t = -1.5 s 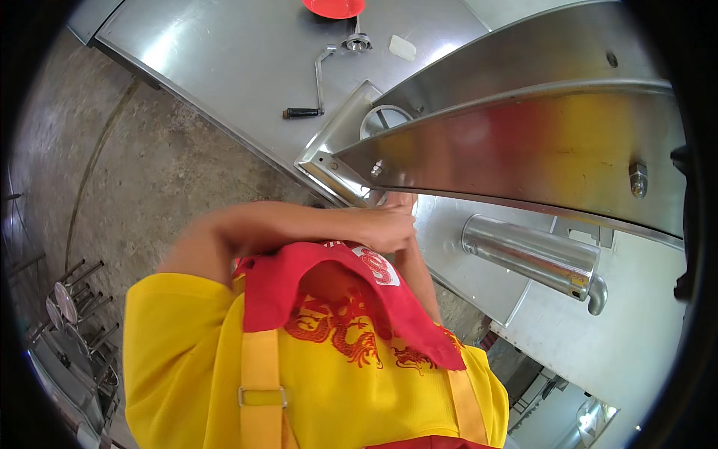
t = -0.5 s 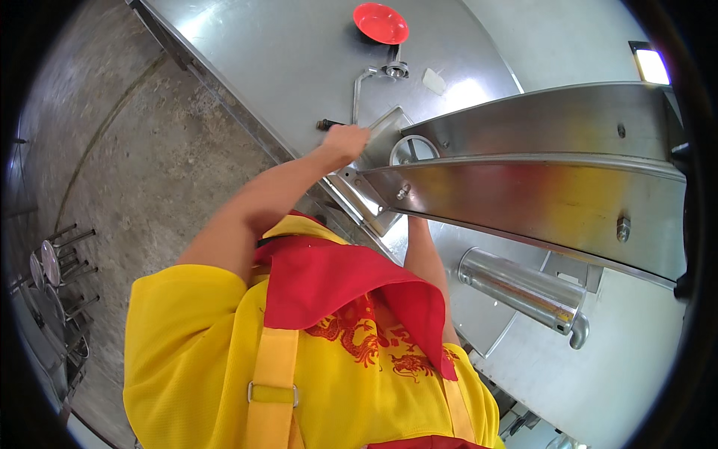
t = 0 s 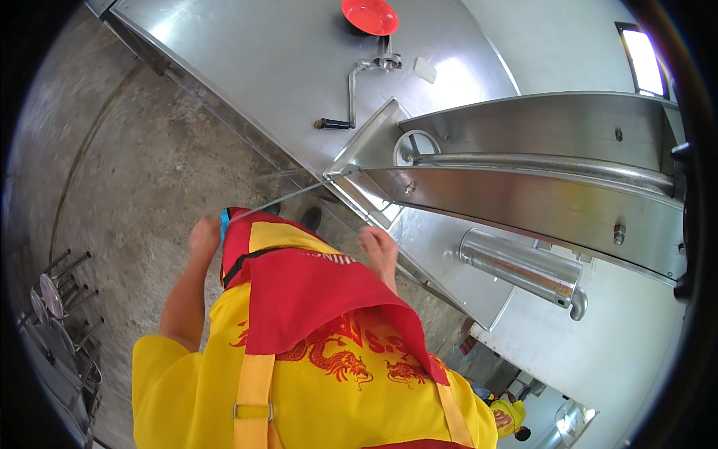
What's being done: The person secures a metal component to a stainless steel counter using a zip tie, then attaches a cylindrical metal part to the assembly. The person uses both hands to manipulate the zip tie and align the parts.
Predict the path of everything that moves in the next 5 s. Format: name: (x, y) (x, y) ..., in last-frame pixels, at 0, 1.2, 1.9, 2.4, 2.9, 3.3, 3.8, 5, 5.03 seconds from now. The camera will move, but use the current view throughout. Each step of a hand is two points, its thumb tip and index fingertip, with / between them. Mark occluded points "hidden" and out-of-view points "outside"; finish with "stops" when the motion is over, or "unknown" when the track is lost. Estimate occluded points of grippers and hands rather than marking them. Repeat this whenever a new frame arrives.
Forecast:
thin grey-green tying cord: (280, 199) (342, 242) (311, 236) (282, 230) (331, 204) (369, 207) (355, 211) (339, 253) (342, 257)
left hand: (212, 225)/(210, 229) (345, 200)/(344, 211) (299, 248)/(295, 248) (262, 256)/(266, 260) (286, 247)/(286, 254) (329, 176)/(328, 171) (332, 179)/(329, 175) (309, 274)/(311, 278) (310, 280)/(313, 284)
right hand: (368, 229)/(364, 226) (339, 268)/(332, 275) (326, 237)/(329, 220) (308, 212)/(308, 213) (312, 240)/(312, 235) (366, 205)/(368, 201) (376, 218)/(372, 208) (376, 314)/(372, 311) (377, 298)/(374, 294)

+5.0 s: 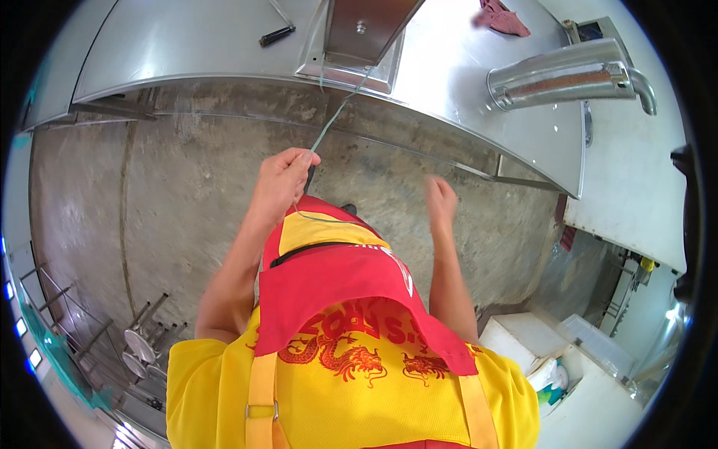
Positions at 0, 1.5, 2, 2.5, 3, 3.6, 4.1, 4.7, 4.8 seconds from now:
thin grey-green tying cord: (332, 119) (333, 78) (328, 70) (325, 28) (311, 105) (320, 93) (335, 108) (364, 100) (370, 105)
left hand: (308, 157)/(317, 163) (338, 48)/(356, 46) (343, 42)/(350, 34) (329, 58)/(316, 64) (309, 142)/(310, 167) (261, 311)/(255, 314) (327, 105)/(336, 109) (330, 91)/(328, 90) (342, 90)/(338, 88)
right hand: (429, 181)/(426, 180) (386, 25)/(379, 30) outside/(344, 5) (418, 67)/(422, 61) (336, 92)/(330, 100) (327, 106)/(323, 116) (340, 146)/(337, 156) (374, 104)/(374, 104) (376, 104)/(377, 101)

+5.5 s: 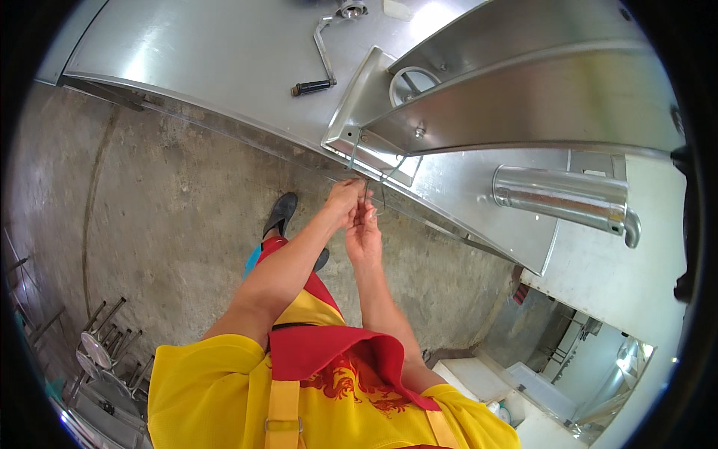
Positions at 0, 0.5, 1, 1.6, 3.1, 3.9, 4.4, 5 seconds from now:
thin grey-green tying cord: (367, 185) (358, 195) (356, 227) (396, 170) (394, 175) (306, 164) (328, 161) (341, 150)
left hand: (363, 181)/(366, 182) (353, 212)/(352, 214) (238, 291)/(241, 296) (203, 288)/(209, 250) (403, 117)/(395, 110) (192, 288)/(199, 298) (196, 292)/(185, 307) (330, 139)/(330, 145)
right hand: (376, 208)/(371, 203) (367, 205)/(358, 211) (414, 164)/(413, 165) (427, 134)/(432, 139) (430, 123)/(429, 122) (392, 168)/(394, 162) (313, 220)/(317, 214) (374, 190)/(375, 179)

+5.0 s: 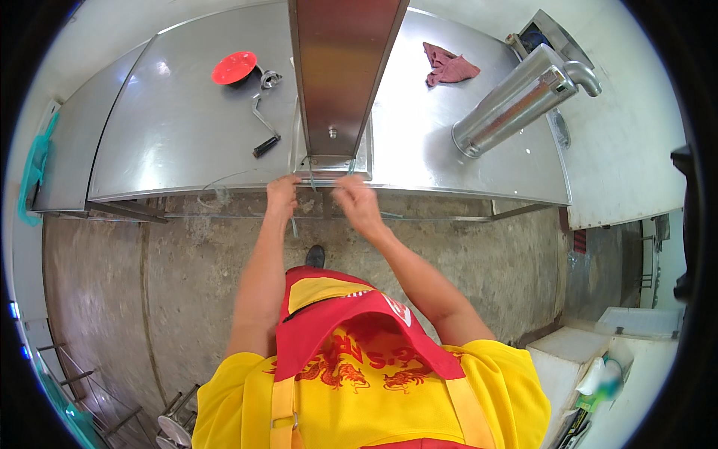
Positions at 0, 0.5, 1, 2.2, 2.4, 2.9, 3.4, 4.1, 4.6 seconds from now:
thin grey-green tying cord: (311, 180) (317, 180) (318, 172) (317, 186) (317, 193) (318, 183) (320, 183) (352, 192) (341, 191)
left hand: (299, 175)/(301, 179) (291, 145)/(292, 149) (287, 139)/(285, 141) (271, 277)/(279, 281) (275, 282)/(265, 287) (308, 155)/(305, 155) (324, 197)/(328, 205) (322, 179)/(322, 176) (327, 174)/(323, 169)
right hand: (338, 193)/(336, 186) (361, 167)/(360, 169) (367, 166)/(366, 166) (321, 189)/(321, 204) (323, 201)/(321, 216) (310, 210)/(307, 221) (340, 249)/(338, 258) (369, 196)/(367, 193) (364, 188)/(357, 185)

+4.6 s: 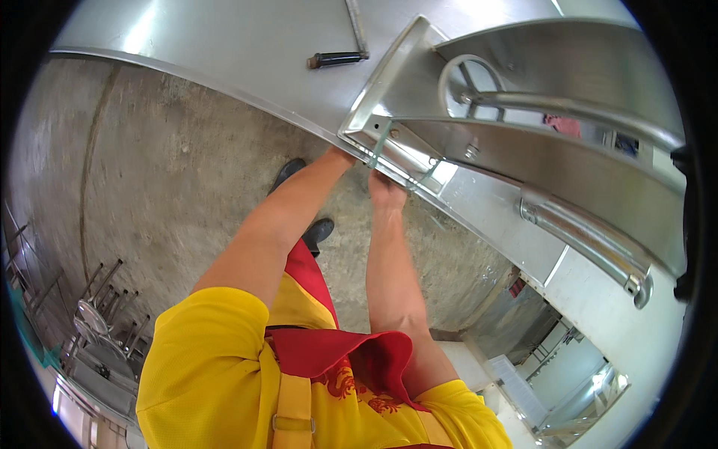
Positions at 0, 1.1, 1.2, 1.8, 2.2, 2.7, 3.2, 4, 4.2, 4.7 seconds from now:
thin grey-green tying cord: (378, 148) (378, 250) (359, 255) (416, 168) (425, 172) (422, 173) (425, 169) (376, 133) (375, 137) (340, 188)
left hand: (376, 120)/(372, 108) (355, 321)/(351, 310) (328, 328)/(321, 316) (279, 143)/(271, 144) (407, 114)/(406, 114) (412, 119)/(423, 123) (427, 111)/(429, 110) (346, 108)/(342, 102) (346, 136)/(341, 127) (330, 206)/(321, 221)
right hand: (406, 162)/(400, 151) (393, 198)/(375, 201) (406, 168)/(395, 168) (457, 126)/(458, 138) (458, 140)/(458, 144) (452, 134)/(456, 129) (458, 116)/(464, 114) (455, 170)/(463, 166) (399, 156)/(402, 145) (359, 146)/(353, 155)

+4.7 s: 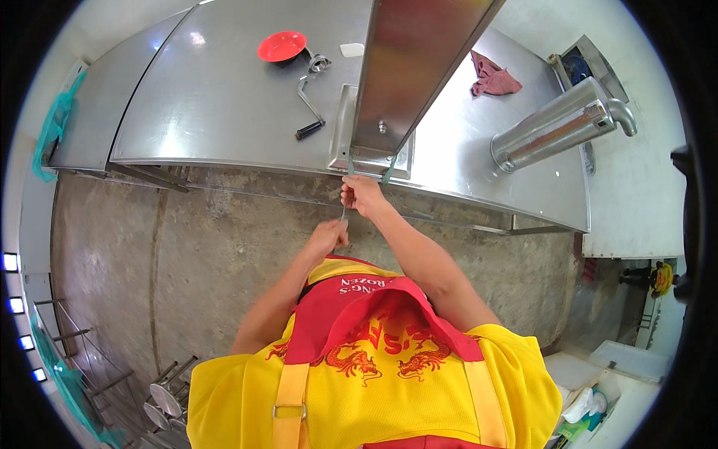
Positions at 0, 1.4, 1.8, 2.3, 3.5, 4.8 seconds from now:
thin grey-green tying cord: (346, 209) (396, 204) (400, 201) (405, 170) (380, 158) (354, 193)
left hand: (344, 223)/(342, 237) (354, 167)/(357, 164) (358, 162)/(359, 157) (366, 154)/(363, 151) (365, 150)/(359, 153) (384, 171)/(380, 165)
right hand: (345, 177)/(344, 184) (454, 272)/(456, 270) (457, 248)/(457, 247) (437, 197)/(437, 198) (392, 175)/(394, 179) (317, 234)/(316, 233)

